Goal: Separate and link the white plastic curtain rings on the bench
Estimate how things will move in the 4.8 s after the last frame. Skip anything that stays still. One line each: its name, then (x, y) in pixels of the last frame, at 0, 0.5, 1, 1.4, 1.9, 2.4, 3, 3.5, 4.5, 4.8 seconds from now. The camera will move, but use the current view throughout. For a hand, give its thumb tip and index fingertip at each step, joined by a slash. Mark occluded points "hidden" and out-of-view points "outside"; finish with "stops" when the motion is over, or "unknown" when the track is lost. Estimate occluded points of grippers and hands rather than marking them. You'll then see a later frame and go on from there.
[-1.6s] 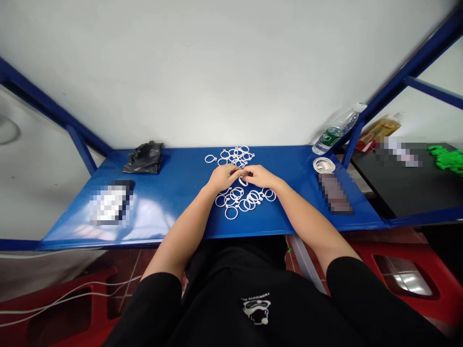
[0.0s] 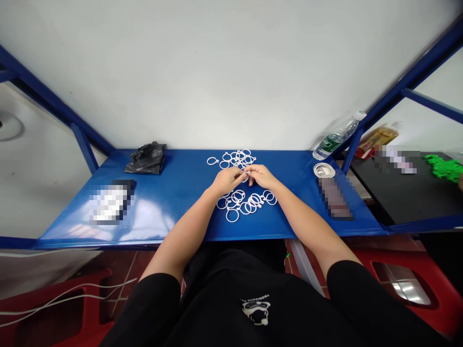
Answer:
white plastic curtain ring: (245, 175) (245, 171) (242, 171) (241, 168) (240, 166) hidden hidden hidden hidden hidden
white plastic curtain ring: hidden hidden hidden hidden hidden (236, 181) (240, 177) (240, 173) (244, 172) (244, 168)
left hand: (246, 175)/(243, 179) (247, 172)/(244, 178) (240, 165)/(241, 172) (238, 163)/(237, 170) (232, 163)/(232, 158) (238, 168)/(239, 169) (238, 176)/(241, 177) (235, 170)/(239, 169) (243, 171)/(245, 169) (243, 171)/(244, 170)
right hand: (247, 174)/(243, 174) (250, 170)/(244, 170) (248, 167)/(245, 163) (249, 170)/(244, 169) (240, 188)/(226, 188) (243, 183)/(238, 185) (244, 178)/(241, 174) (242, 179)/(240, 179) (247, 171)/(243, 171) (249, 169)/(243, 165)

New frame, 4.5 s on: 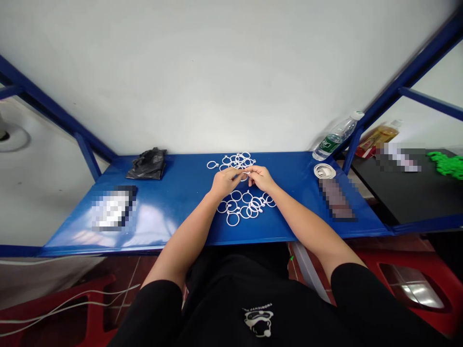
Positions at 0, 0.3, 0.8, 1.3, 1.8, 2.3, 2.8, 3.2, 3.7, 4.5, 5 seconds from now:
white plastic curtain ring: (247, 198) (247, 198) (247, 198) (246, 185) (244, 179) (244, 178) (245, 177) (244, 175) (242, 172) (239, 168) hidden
left hand: (243, 174)/(245, 172) (243, 174)/(244, 173) (232, 170)/(231, 168) (243, 178)/(242, 177) (243, 176)/(240, 183) (246, 177)/(240, 185) (246, 177)/(241, 185) (244, 175)/(240, 180) (239, 173)/(237, 180) (230, 165)/(229, 161) (236, 173)/(237, 171)
right hand: (247, 174)/(242, 174) (248, 171)/(242, 168) (243, 188)/(237, 180) (245, 185)/(247, 183) (247, 178)/(243, 180) (251, 178)/(245, 182) (250, 177)/(244, 180) (248, 175)/(242, 172) (246, 173)/(243, 168) (243, 180)/(239, 177) (244, 188)/(241, 189)

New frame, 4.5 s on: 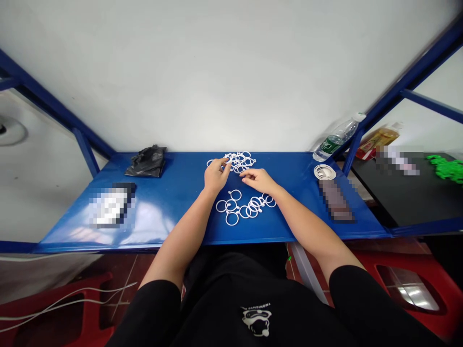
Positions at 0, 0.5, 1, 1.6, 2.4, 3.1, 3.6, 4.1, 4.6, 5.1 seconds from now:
white plastic curtain ring: (236, 195) (239, 190) (244, 177) (245, 178) (240, 176) (238, 178) (245, 167) (250, 168) (254, 173) hidden
white plastic curtain ring: hidden hidden hidden hidden (231, 205) (231, 205) (231, 205) (231, 205) (235, 198) (248, 176)
left hand: (230, 164)/(229, 160) (236, 172)/(237, 170) (238, 178)/(243, 178) (239, 178)/(245, 174) (236, 174)/(240, 170) (233, 175)/(239, 175) (236, 171)/(239, 167) (239, 174)/(241, 175) stops
right hand: (243, 180)/(239, 176) (244, 188)/(240, 189) (248, 178)/(246, 178) (247, 176)/(245, 176) (243, 176)/(241, 174) (240, 182)/(242, 181) (250, 168)/(251, 168) (251, 170)/(250, 168) (236, 195)/(233, 196) (250, 174)/(249, 175)

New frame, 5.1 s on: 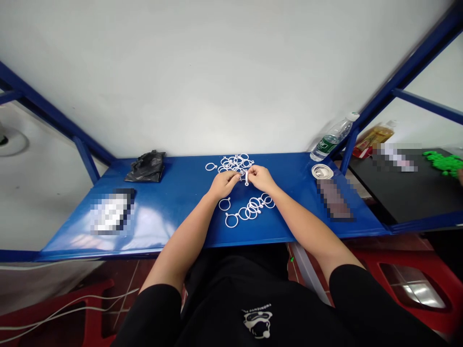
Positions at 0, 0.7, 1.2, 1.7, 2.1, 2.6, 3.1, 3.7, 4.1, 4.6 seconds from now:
white plastic curtain ring: (224, 204) (224, 204) (224, 204) (224, 204) (224, 204) (224, 204) (224, 204) (241, 181) (242, 181) (245, 176)
left hand: (239, 176)/(242, 177) (239, 179)/(240, 179) (240, 178)/(240, 182) (240, 174)/(237, 166) (241, 175)/(239, 181) (242, 176)/(239, 183) (233, 170)/(228, 175) (238, 175)/(238, 181) (241, 177)/(241, 179) (245, 176)/(242, 178)
right hand: (248, 176)/(248, 177) (250, 173)/(252, 175) (243, 180)/(238, 176) (245, 174)/(243, 173) (245, 176)/(243, 179) (247, 175)/(241, 173) (231, 202)/(224, 200) (245, 176)/(241, 176) stops

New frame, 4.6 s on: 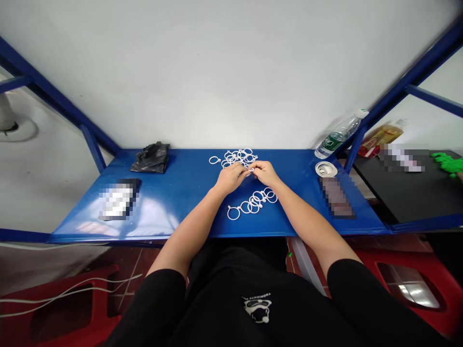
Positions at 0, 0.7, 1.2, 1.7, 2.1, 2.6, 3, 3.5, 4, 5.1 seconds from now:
white plastic curtain ring: (234, 213) (234, 208) (247, 169) (245, 172) (245, 175) (245, 176) (245, 167) (256, 168) hidden hidden
white plastic curtain ring: hidden hidden (247, 204) (247, 204) (247, 204) (247, 204) (247, 204) (247, 204) (245, 172) (246, 175)
left hand: (248, 171)/(245, 172) (234, 161)/(234, 160) (242, 170)/(242, 170) (240, 169)/(243, 170) (241, 171)/(242, 175) (244, 173)/(244, 175) (244, 169)/(242, 169) (236, 165)/(234, 161) (243, 170)/(241, 174) (244, 170)/(242, 178)
right hand: (251, 170)/(247, 170) (234, 207)/(232, 204) (247, 166)/(250, 167) (243, 172)/(248, 173) (244, 171)/(246, 174) (249, 174)/(249, 178) (250, 169)/(244, 163) (241, 198)/(236, 192) (246, 171)/(244, 168) (248, 169)/(245, 171)

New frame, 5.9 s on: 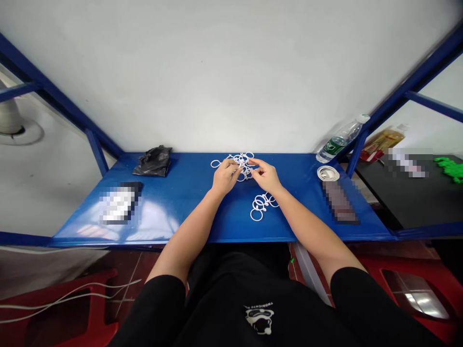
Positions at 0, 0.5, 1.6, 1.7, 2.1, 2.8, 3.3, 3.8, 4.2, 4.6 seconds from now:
white plastic curtain ring: (245, 167) (258, 172) hidden hidden hidden hidden hidden hidden hidden hidden
white plastic curtain ring: (260, 200) (260, 198) (251, 181) (250, 180) (245, 180) (247, 177) (248, 179) (249, 170) stops
left hand: (241, 168)/(241, 170) (240, 169)/(240, 168) (254, 184)/(252, 179) (253, 182)/(249, 179) (249, 182)/(245, 183) (247, 178)/(248, 181) (248, 178)/(248, 182) (246, 173)/(245, 168) (256, 194)/(254, 185) (254, 198)/(255, 188)
right hand: (251, 171)/(247, 163) (252, 200)/(250, 194) (247, 178)/(249, 178) (247, 177)/(250, 177) (248, 179)/(247, 177) (249, 178)/(246, 176) (251, 177)/(240, 176) (256, 169)/(248, 164) (257, 168)/(250, 165) (256, 169)/(251, 167)

